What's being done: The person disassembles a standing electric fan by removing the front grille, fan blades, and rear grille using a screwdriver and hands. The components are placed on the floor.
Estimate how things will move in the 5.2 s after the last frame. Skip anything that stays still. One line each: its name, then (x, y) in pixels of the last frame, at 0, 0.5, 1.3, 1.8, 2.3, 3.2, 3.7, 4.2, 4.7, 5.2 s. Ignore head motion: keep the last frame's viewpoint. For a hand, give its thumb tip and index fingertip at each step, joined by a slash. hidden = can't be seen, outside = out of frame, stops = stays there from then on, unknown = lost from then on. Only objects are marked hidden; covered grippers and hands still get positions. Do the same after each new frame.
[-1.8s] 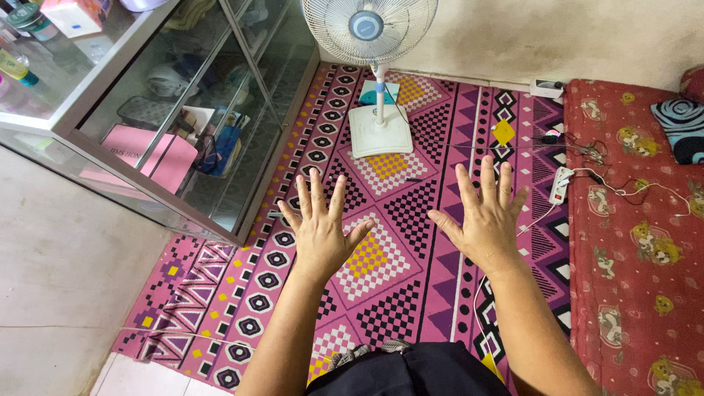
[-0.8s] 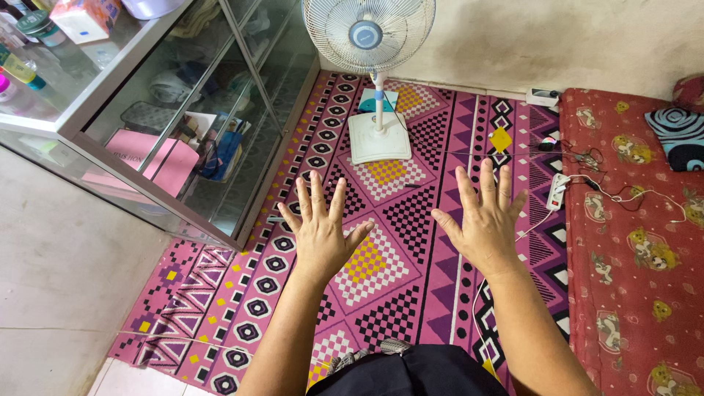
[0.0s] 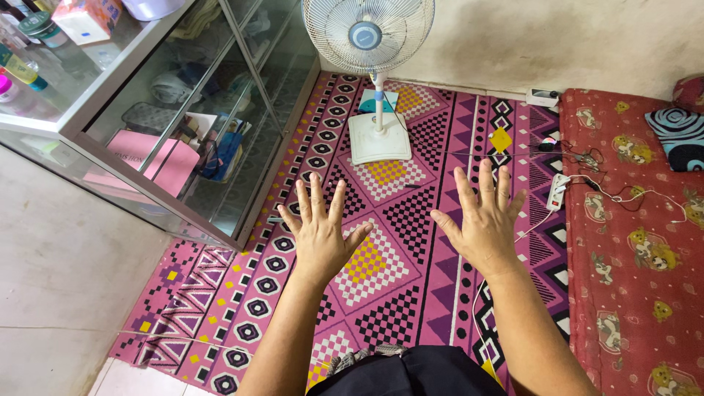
left hand: (371, 227)/(340, 182) (371, 224)/(341, 181) (372, 220)/(343, 176) (372, 221)/(342, 175) (376, 216)/(348, 172) (376, 207)/(351, 167) (374, 197)/(350, 157) (376, 201)/(353, 166) (374, 209)/(356, 181) (372, 209)/(359, 186)
right hand: (430, 215)/(456, 169) (429, 216)/(454, 172) (429, 214)/(452, 171) (433, 213)/(458, 172) (432, 212)/(456, 173) (429, 196)/(451, 160) (425, 190)/(447, 157) (417, 193)/(433, 162) (406, 209)/(413, 186) (400, 221)/(402, 202)

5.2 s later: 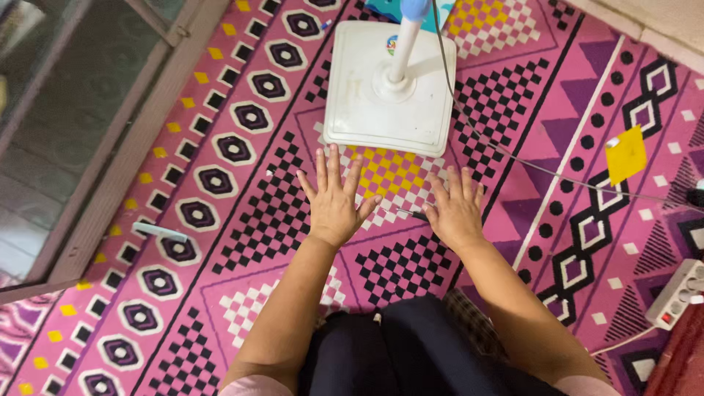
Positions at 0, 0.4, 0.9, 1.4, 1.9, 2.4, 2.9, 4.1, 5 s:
black-handled screwdriver: (417, 215) (417, 215) (417, 215) (417, 215) (413, 212) (421, 207) (444, 152) (441, 20) (443, 18)
left hand: (380, 197)/(359, 154) (376, 209)/(362, 172) (387, 211)/(378, 180) (387, 208)/(377, 181) (389, 204)/(379, 176) (402, 167)/(402, 157) (403, 71)/(407, 53) outside outside
right hand: (426, 208)/(433, 176) (414, 210)/(416, 181) (410, 217)/(410, 196) (420, 222)/(419, 214) (422, 211)/(421, 200) (429, 179)/(432, 169) (485, 123)/(487, 100) outside outside

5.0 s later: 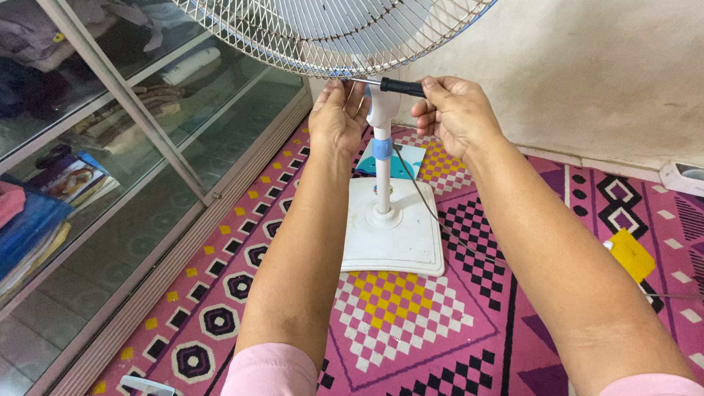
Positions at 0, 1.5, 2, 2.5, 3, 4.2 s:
left hand: (337, 81)/(341, 78) (360, 81)/(338, 65) stops
right hand: (427, 78)/(418, 89) (413, 93)/(413, 84) (410, 95)/(408, 98) stops

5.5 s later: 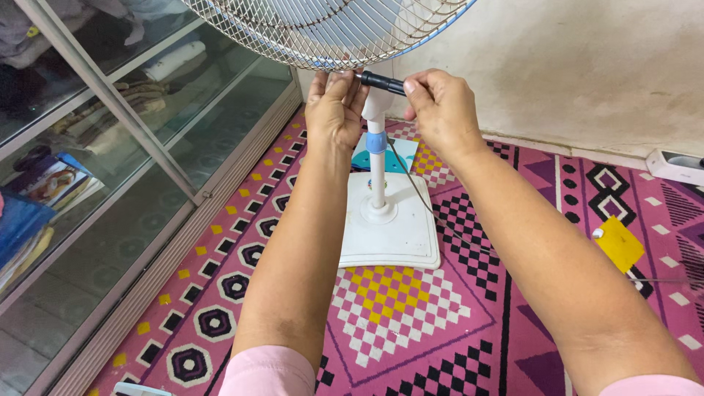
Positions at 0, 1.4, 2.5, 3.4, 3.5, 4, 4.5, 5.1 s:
right hand: (408, 89)/(405, 88) (411, 82)/(408, 79) (404, 87)/(403, 74) (406, 86)/(403, 76) (406, 87)/(407, 73) (409, 87)/(406, 82) stops

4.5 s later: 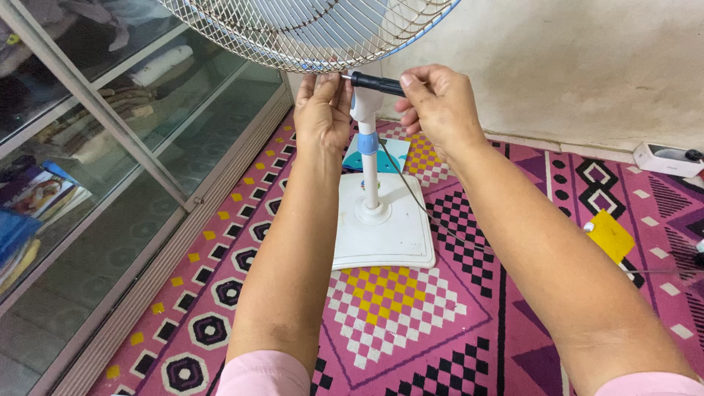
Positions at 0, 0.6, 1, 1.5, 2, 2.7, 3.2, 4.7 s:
black-handled screwdriver: (368, 81) (369, 82) (370, 82) (370, 83) (372, 82) (371, 83) (374, 85) (423, 290)
left hand: (333, 78)/(316, 63) (332, 79)/(314, 63) (332, 79)/(313, 64) (332, 79)/(312, 65) (333, 79)/(312, 65) (330, 78)/(312, 62) (334, 79)/(309, 65) (357, 223)/(348, 207)
right hand: (408, 82)/(403, 82) (400, 83)/(400, 83) (397, 87)/(396, 80) (401, 83)/(398, 85) (396, 91)/(396, 79) (391, 96)/(391, 80) (397, 98)/(397, 84) (426, 236)/(423, 223)

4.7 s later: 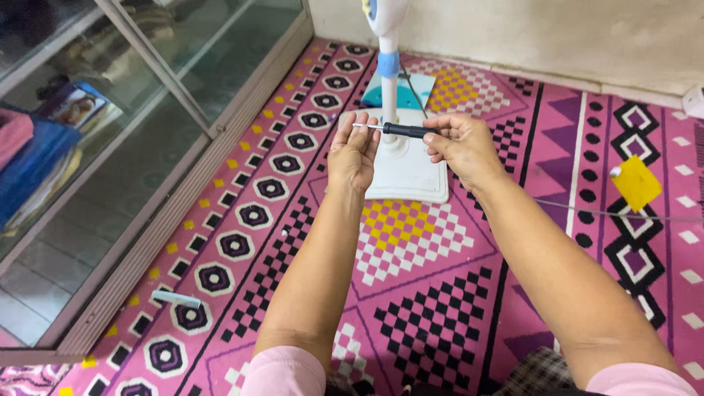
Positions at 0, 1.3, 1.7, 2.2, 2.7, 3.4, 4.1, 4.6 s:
black-handled screwdriver: (400, 130) (380, 288) (385, 292) (384, 282) (412, 224) stops
left hand: (362, 128)/(354, 114) (361, 302)/(357, 294) (362, 305)/(361, 294) (360, 296)/(359, 285) (346, 208)/(345, 198) (343, 167)/(340, 161) outside outside
right hand: (427, 138)/(425, 126) (402, 298)/(398, 290) (407, 303)/(403, 297) (406, 290)/(404, 285) (421, 213)/(419, 207) (401, 156)/(397, 150) outside unknown

